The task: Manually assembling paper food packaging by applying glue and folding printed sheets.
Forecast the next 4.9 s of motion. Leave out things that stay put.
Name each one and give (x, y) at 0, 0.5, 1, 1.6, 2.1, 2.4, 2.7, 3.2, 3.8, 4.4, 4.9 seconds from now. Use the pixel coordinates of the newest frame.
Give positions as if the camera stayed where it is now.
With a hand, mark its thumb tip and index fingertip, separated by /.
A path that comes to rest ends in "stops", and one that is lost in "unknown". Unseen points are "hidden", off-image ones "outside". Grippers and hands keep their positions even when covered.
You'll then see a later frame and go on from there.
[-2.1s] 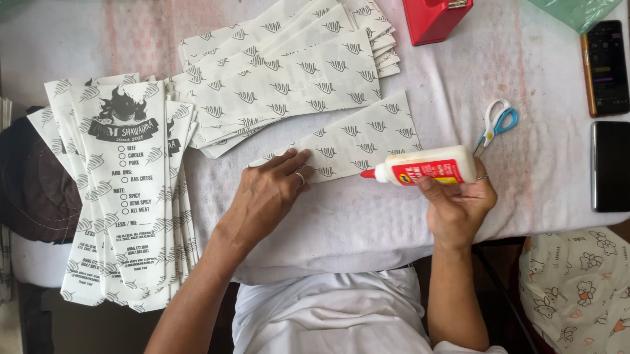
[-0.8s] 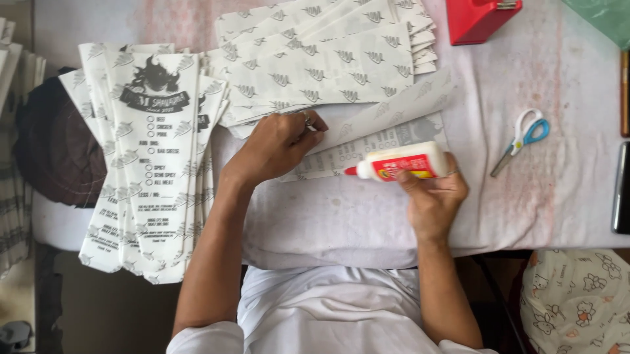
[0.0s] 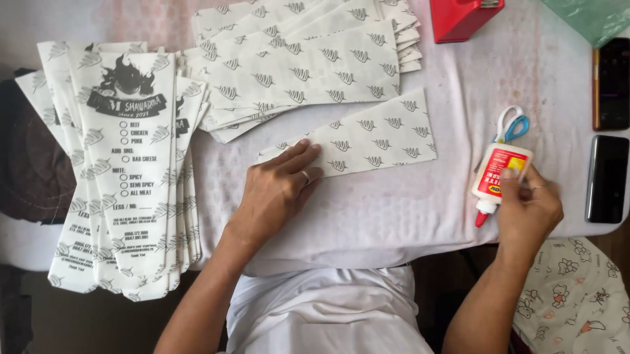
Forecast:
white glue bottle with red nozzle: (500, 177) (497, 176) (497, 176) (497, 176) (497, 176) (497, 176) (497, 176) (497, 176) (489, 178) (423, 182) (514, 176)
printed paper shawarma wrapper: (356, 143) (355, 140) (362, 137) (355, 159) (359, 163) (359, 164) (358, 166) (187, 164) (122, 169) stops
printed paper shawarma wrapper: (307, 71) (307, 71) (307, 71) (307, 71) (307, 71) (307, 71) (307, 71) (351, 128) (361, 151) (366, 147) (373, 150)
left hand: (315, 178)/(317, 176) (318, 175)/(321, 175) (322, 188)/(338, 172) (323, 213)/(337, 191) (352, 163)/(345, 162) (282, 193)/(260, 159) (368, 234)/(367, 173) (142, 194)/(118, 174) (297, 179)/(300, 147) (321, 166)/(321, 166) (312, 155)/(303, 157)
right hand: (506, 170)/(530, 158) (411, 157)/(408, 158) (370, 184)/(371, 171) (358, 179)/(363, 135) (379, 188)/(409, 122) (388, 192)/(433, 116) (367, 134)/(383, 80) (405, 148)/(370, 135) (484, 186)/(511, 168) (410, 193)/(440, 178) (506, 176)/(534, 174)

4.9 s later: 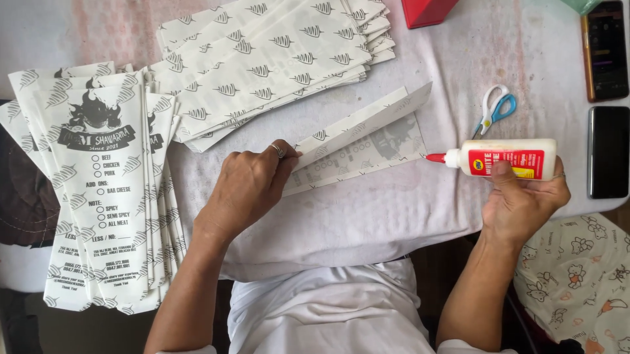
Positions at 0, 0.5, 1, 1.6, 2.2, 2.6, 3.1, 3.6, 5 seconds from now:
white glue bottle with red nozzle: (502, 159) (432, 161) (336, 176) (494, 170) stops
printed paper shawarma wrapper: (354, 146) (353, 142) (352, 140) (342, 148) (339, 147) (338, 146) (342, 146) (342, 148) (331, 154)
left hand: (291, 157)/(282, 160) (288, 152)/(283, 161) (287, 154)/(285, 158) (316, 183)/(321, 157) (314, 179)/(321, 152) (314, 179)/(321, 152) (314, 179)/(321, 152) (314, 180)/(318, 153) (272, 199)/(278, 193)
right hand: (495, 160)/(524, 155) (427, 167)/(451, 154) (339, 186)/(358, 168) (438, 159)/(435, 148) (378, 165)/(370, 151) (380, 164)/(370, 150) (395, 153)/(388, 145) (398, 119)/(387, 96) (360, 170)/(368, 106)

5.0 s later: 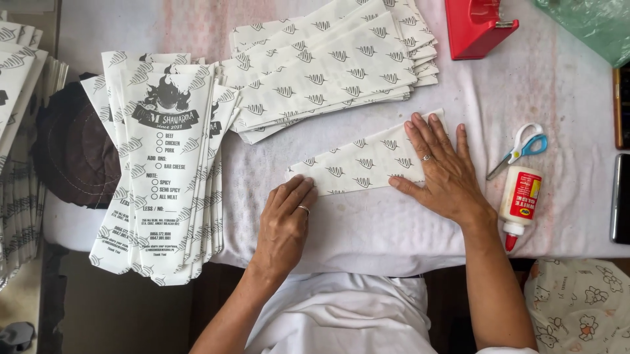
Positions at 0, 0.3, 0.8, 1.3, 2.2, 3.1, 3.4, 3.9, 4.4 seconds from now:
white glue bottle with red nozzle: (520, 200) (520, 200) (520, 200) (520, 200) (520, 200) (518, 195) (463, 183) (520, 180) (405, 180)
printed paper shawarma wrapper: (369, 162) (368, 163) (370, 163) (374, 162) (136, 157) stops
printed paper shawarma wrapper: (328, 74) (328, 74) (328, 74) (328, 74) (367, 137) (386, 156) (387, 157) (389, 159) (379, 155)
left hand: (308, 196)/(314, 192) (308, 197)/(314, 195) (340, 175)/(342, 163) (367, 215)/(353, 165) (135, 193)/(105, 179) (334, 184)/(335, 182) (325, 169)/(327, 169) (325, 164)/(313, 173) (327, 156)/(319, 165)
right hand: (391, 182)/(407, 124) (392, 182)/(407, 124) (393, 185)/(419, 118) (366, 204)/(382, 131) (421, 149)/(397, 140) (517, 201)/(549, 193) (453, 191)/(485, 178) (518, 180)/(548, 176) (404, 185)/(425, 171)

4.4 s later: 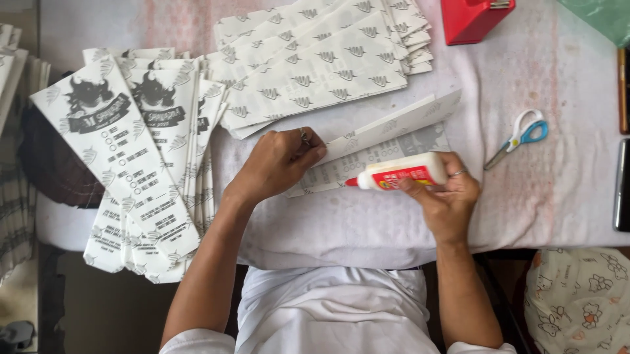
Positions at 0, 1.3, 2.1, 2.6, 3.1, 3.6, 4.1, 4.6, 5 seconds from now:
white glue bottle with red nozzle: (402, 173) (530, 174) stops
printed paper shawarma wrapper: (374, 148) (358, 148) (358, 152) (361, 150) (362, 152) (354, 154) (360, 157) (166, 177) (156, 171)
printed paper shawarma wrapper: (320, 74) (320, 74) (320, 74) (320, 74) (320, 74) (320, 74) (320, 74) (361, 122) (366, 136)
left hand: (321, 151)/(314, 160) (319, 181)/(318, 183) (328, 191)/(343, 176) (340, 202)/(346, 179) (353, 165)/(339, 134) (306, 173)/(314, 151) (377, 239)/(369, 168) (146, 183)/(107, 171) (261, 170)/(277, 148)
right hand: (401, 178)/(422, 163) (423, 169)/(416, 172) (423, 170)/(418, 174) (400, 176)/(408, 115) (407, 180)/(423, 101) (362, 165)/(369, 115) (383, 108)/(398, 66) (422, 147)/(389, 133) (524, 189)/(565, 166)

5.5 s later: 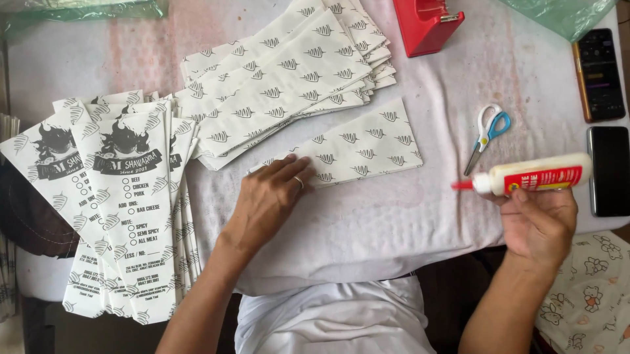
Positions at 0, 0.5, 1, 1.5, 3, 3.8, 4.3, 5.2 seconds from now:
white glue bottle with red nozzle: (534, 176) (425, 166) (484, 160) (359, 174) (503, 181) stops
printed paper shawarma wrapper: (349, 150) (352, 149) (355, 149) (342, 149) (339, 152) (335, 159) (339, 158) (343, 153)
left hand: (311, 184)/(314, 170) (294, 158)/(293, 160) (292, 155)/(290, 160) (292, 146)/(286, 154) (309, 188)/(311, 189) (308, 212)/(313, 186) (351, 155)/(350, 126) (309, 184)/(306, 156)
right hand: (517, 195)/(524, 173) (412, 178)/(442, 160) (473, 164)/(507, 152) (351, 185)/(373, 169) (400, 165)/(398, 167) (377, 167)/(381, 157) (400, 173)/(389, 104) (428, 110)/(419, 90)

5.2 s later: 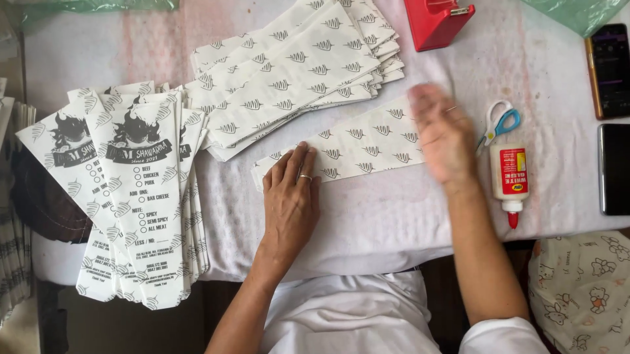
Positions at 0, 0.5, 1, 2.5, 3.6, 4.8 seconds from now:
white glue bottle with red nozzle: (510, 176) (510, 176) (510, 176) (419, 162) (329, 176) (506, 168)
printed paper shawarma wrapper: (349, 148) (343, 162) (214, 182) (131, 202) stops
printed paper shawarma wrapper: (293, 74) (293, 74) (300, 75) (353, 144) (339, 136) (342, 146)
left hand: (315, 179)/(312, 150) (353, 222)/(336, 169) (179, 213)/(155, 195) (294, 168)/(290, 172) (286, 148)/(286, 155) (305, 190)/(305, 192)
right hand: (435, 106)/(426, 86) (443, 164)/(453, 136) (321, 121)/(308, 78) (408, 175)/(437, 156) (325, 189)/(345, 170) (404, 157)/(399, 163)

